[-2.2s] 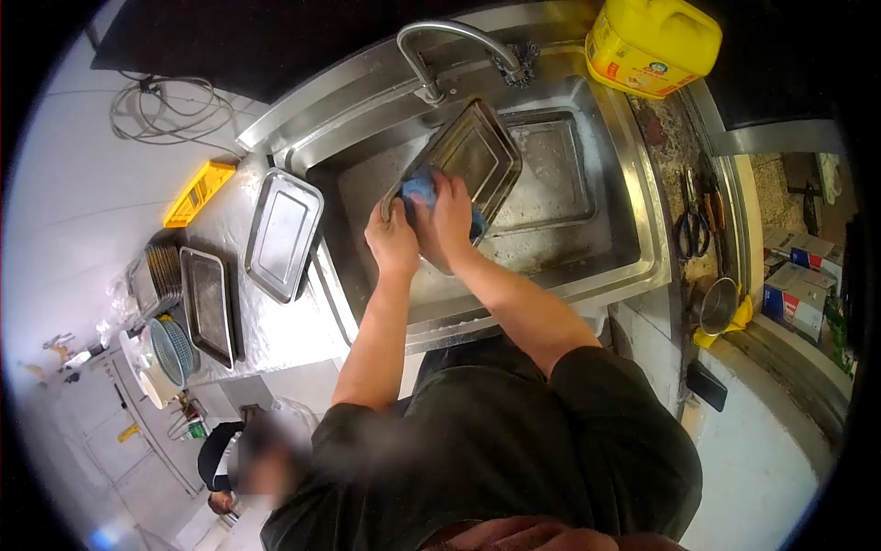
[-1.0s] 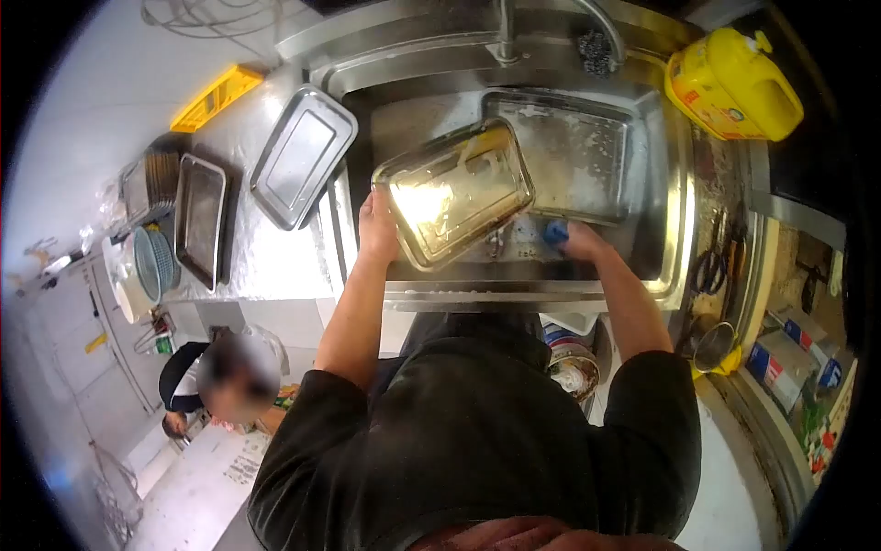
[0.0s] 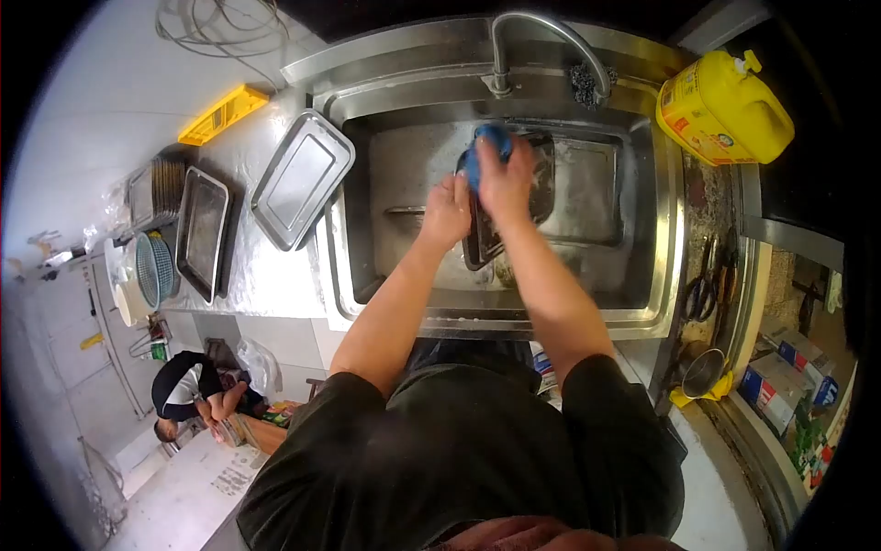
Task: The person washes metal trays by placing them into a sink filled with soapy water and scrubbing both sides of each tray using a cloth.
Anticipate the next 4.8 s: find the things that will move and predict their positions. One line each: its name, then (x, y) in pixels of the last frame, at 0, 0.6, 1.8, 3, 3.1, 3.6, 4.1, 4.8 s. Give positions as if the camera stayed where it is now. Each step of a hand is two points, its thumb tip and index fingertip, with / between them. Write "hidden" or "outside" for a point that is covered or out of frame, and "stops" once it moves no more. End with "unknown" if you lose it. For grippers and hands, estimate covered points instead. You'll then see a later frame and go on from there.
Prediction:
shallow steel tray: (507, 197) (493, 181) (478, 201) (347, 183) (312, 187) (284, 191) stops
shallow steel tray: hidden hidden hidden (451, 241) (451, 241) (451, 241) (500, 238) (470, 233)
blue cloth: (487, 152) (462, 158) (520, 194) (441, 250) (488, 257) (500, 278) (565, 280) (574, 280)
left hand: (466, 176)/(470, 188) (424, 142)/(448, 155) (446, 195)/(442, 213) (285, 242)/(299, 245) (260, 245)/(273, 248) (308, 238)/(293, 231) (434, 230)/(430, 233) (409, 236)/(400, 238)
right hand: (479, 145)/(500, 137) (451, 165)/(469, 157) (540, 180)/(527, 188) (444, 230)/(450, 228) (478, 240)/(483, 240) (479, 258)/(493, 255) (547, 260)/(564, 268) (565, 269)/(575, 259)

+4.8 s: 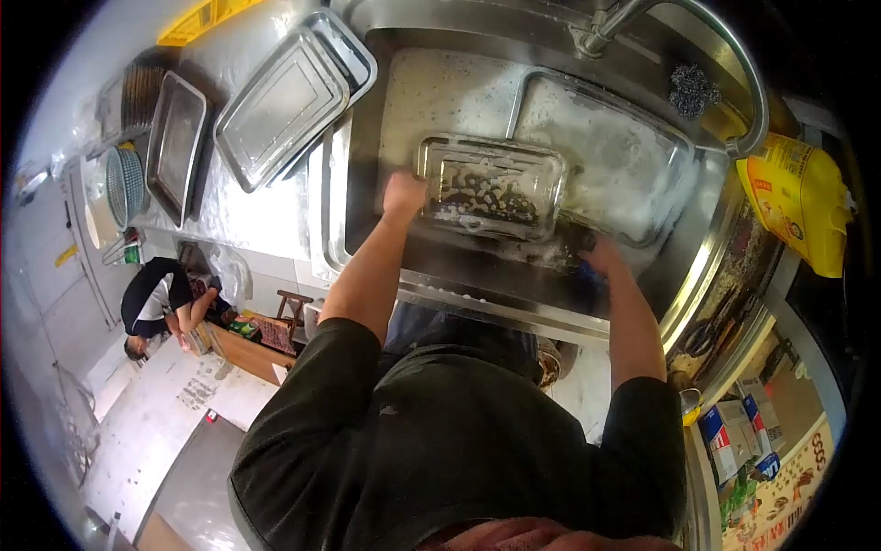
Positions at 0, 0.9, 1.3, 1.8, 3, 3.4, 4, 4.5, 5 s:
shallow steel tray: (490, 187) (508, 232) (469, 203) (551, 206) (541, 153) (538, 141) (521, 171) (492, 145) (476, 137)
blue cloth: (586, 267) (600, 271) (579, 242) (490, 145) (500, 129) (494, 183) (496, 143) (548, 230) (566, 240)
left hand: (422, 179)/(409, 177) (427, 221)/(419, 218) (405, 210)/(403, 207) (488, 193)/(486, 180) (459, 122)/(479, 123) (452, 127)/(457, 134) (452, 137)/(467, 153) (423, 142)/(425, 142) (414, 151)/(416, 143)
right hand: (581, 254)/(593, 245) (598, 268)/(610, 258) (578, 245)/(580, 231) (486, 151)/(504, 124) (481, 135)/(481, 141) (481, 223)/(491, 217) (481, 156)/(484, 159) (540, 241)/(550, 239) (566, 240)/(572, 231)

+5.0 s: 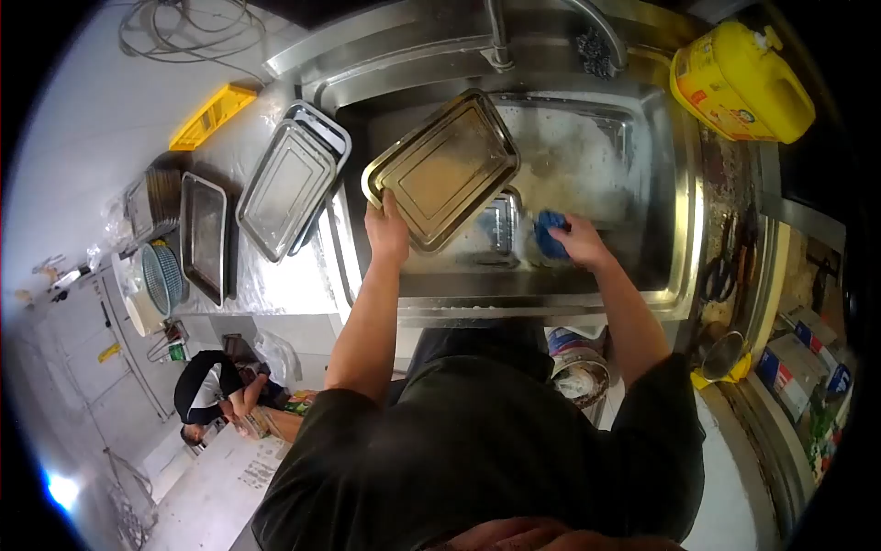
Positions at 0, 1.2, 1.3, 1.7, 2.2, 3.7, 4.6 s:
shallow steel tray: (442, 169) (477, 178) (473, 175) (449, 156) (488, 168) (432, 181) (480, 190)
blue cloth: (551, 233) (496, 133) (502, 125) (530, 150) (481, 141) hidden (563, 160)
left hand: (389, 192)/(392, 187) (411, 194)/(409, 183) (404, 193)/(404, 184) (391, 182)/(388, 172) (427, 185)/(422, 174) (350, 208)/(372, 200) (408, 208)/(412, 221)
right hand: (549, 232)/(554, 224) (488, 162)/(479, 137) (504, 151)/(484, 128) (533, 164)/(533, 145) (482, 152)/(488, 133) (566, 261)/(566, 248) (563, 161)/(571, 153)

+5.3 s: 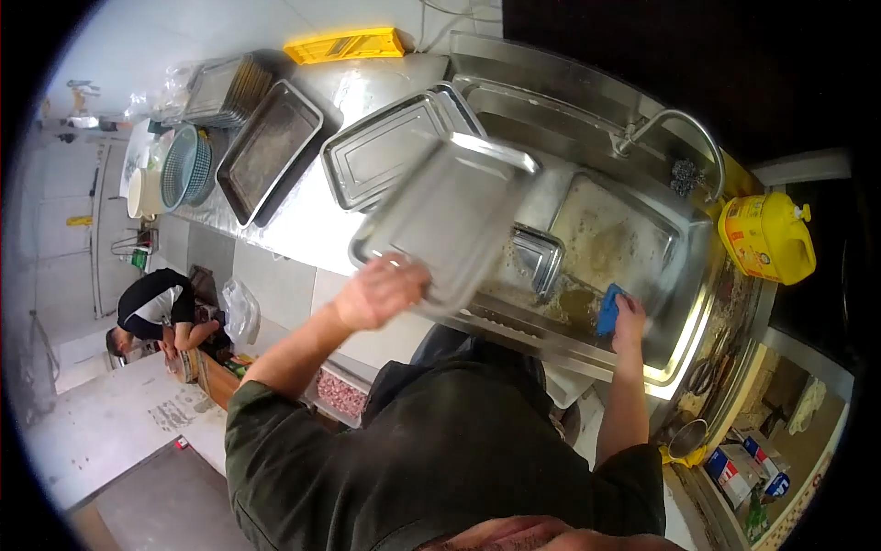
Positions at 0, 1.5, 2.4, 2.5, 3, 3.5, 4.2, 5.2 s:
shallow steel tray: (447, 220) (387, 148) (535, 183) (536, 184) (543, 181) (550, 187) (545, 183) (561, 232)
blue cloth: (610, 309) (494, 201) (608, 228) (612, 227) (619, 243) (625, 237) (630, 246) (596, 188)
left hand: (409, 296)/(413, 291) (326, 198)/(335, 202) (486, 215)/(487, 228) (488, 215)/(488, 228) (487, 219)/(487, 213) (505, 228)/(503, 222) (488, 222)/(492, 219) (512, 238)/(503, 244)
right hand: (621, 292)/(619, 291) (496, 171)/(497, 172) (602, 225)/(622, 225) (613, 223)/(624, 221) (639, 245)/(631, 235) (630, 228)/(626, 228) (645, 242)/(639, 236) (593, 197)/(605, 186)

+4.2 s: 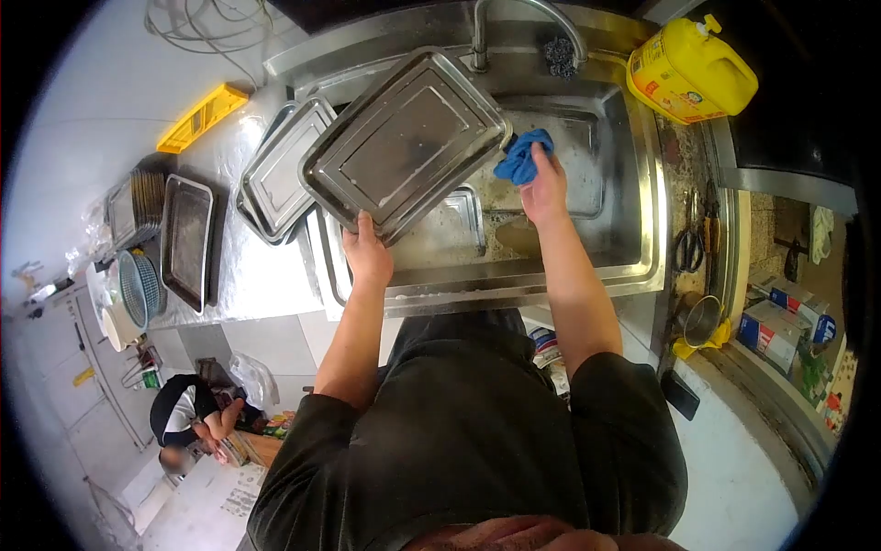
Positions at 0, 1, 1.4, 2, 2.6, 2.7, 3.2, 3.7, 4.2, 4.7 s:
shallow steel tray: (405, 143) (445, 181) (434, 185) (271, 164) (263, 167) stops
shallow steel tray: (445, 225) (445, 225) (445, 225) (445, 225) (475, 215) (491, 214) (472, 212) (444, 196) (494, 194) (477, 190)
blue cloth: (523, 157) (435, 124) (502, 124) (547, 247) (525, 239) (543, 237) (547, 247) (537, 230) (427, 154) (521, 150)
left hand: (361, 212)/(368, 206) (393, 214)/(391, 223) (375, 223)/(374, 228) (239, 221)/(241, 231) (405, 233)/(397, 229) (430, 236)/(420, 229) (421, 212)/(417, 211) (398, 209)/(397, 214) (443, 206)/(439, 201) (427, 206)/(426, 205)
right hand: (536, 144)/(528, 142) (437, 135)/(444, 117) (500, 130)/(509, 127) (535, 229)/(549, 233) (512, 222)/(520, 222) (532, 219)/(538, 221) (538, 245)/(547, 238) (536, 224)/(532, 214) (422, 158)/(429, 146) (529, 137)/(534, 139)

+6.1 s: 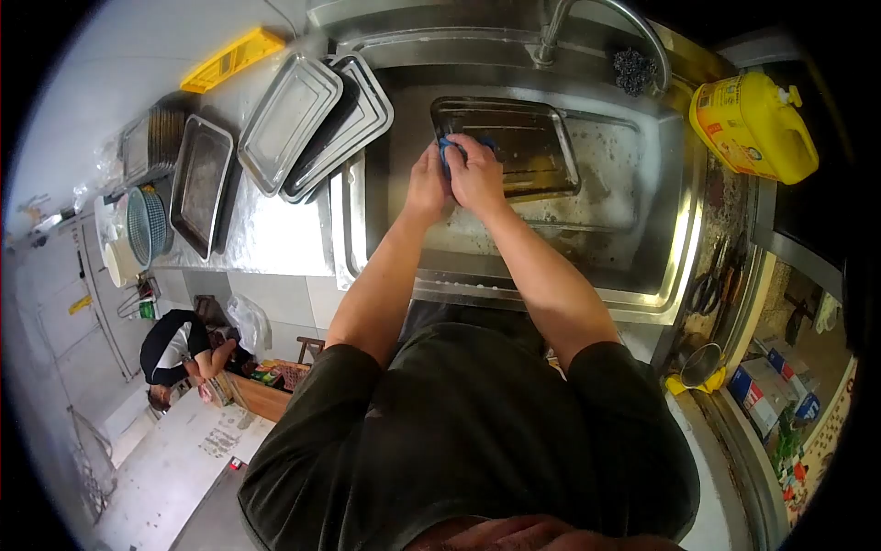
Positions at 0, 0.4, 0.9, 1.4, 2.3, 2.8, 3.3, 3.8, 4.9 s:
shallow steel tray: (505, 149) (502, 144) (491, 158) (496, 171) (507, 161) (501, 185) (497, 167) (511, 149) (481, 208)
blue cloth: (457, 152) (461, 187) (570, 191) (520, 127) (527, 194) (609, 188) (604, 183) (480, 149) hidden
left hand: (434, 146)/(452, 147) (433, 141)/(435, 152) (428, 151)/(426, 156) (433, 169)/(429, 170) (456, 178)/(449, 178) (417, 206)/(427, 180) (407, 177)/(431, 175) (464, 176)/(471, 187) (420, 281)/(415, 268)
right hand: (449, 149)/(452, 138) (449, 211)/(448, 194) (556, 195)/(562, 183) (502, 139)/(512, 127) (549, 180)/(529, 176) (597, 187)/(592, 170) (593, 175)/(597, 171) (460, 172)/(469, 143) (575, 186)/(549, 183)

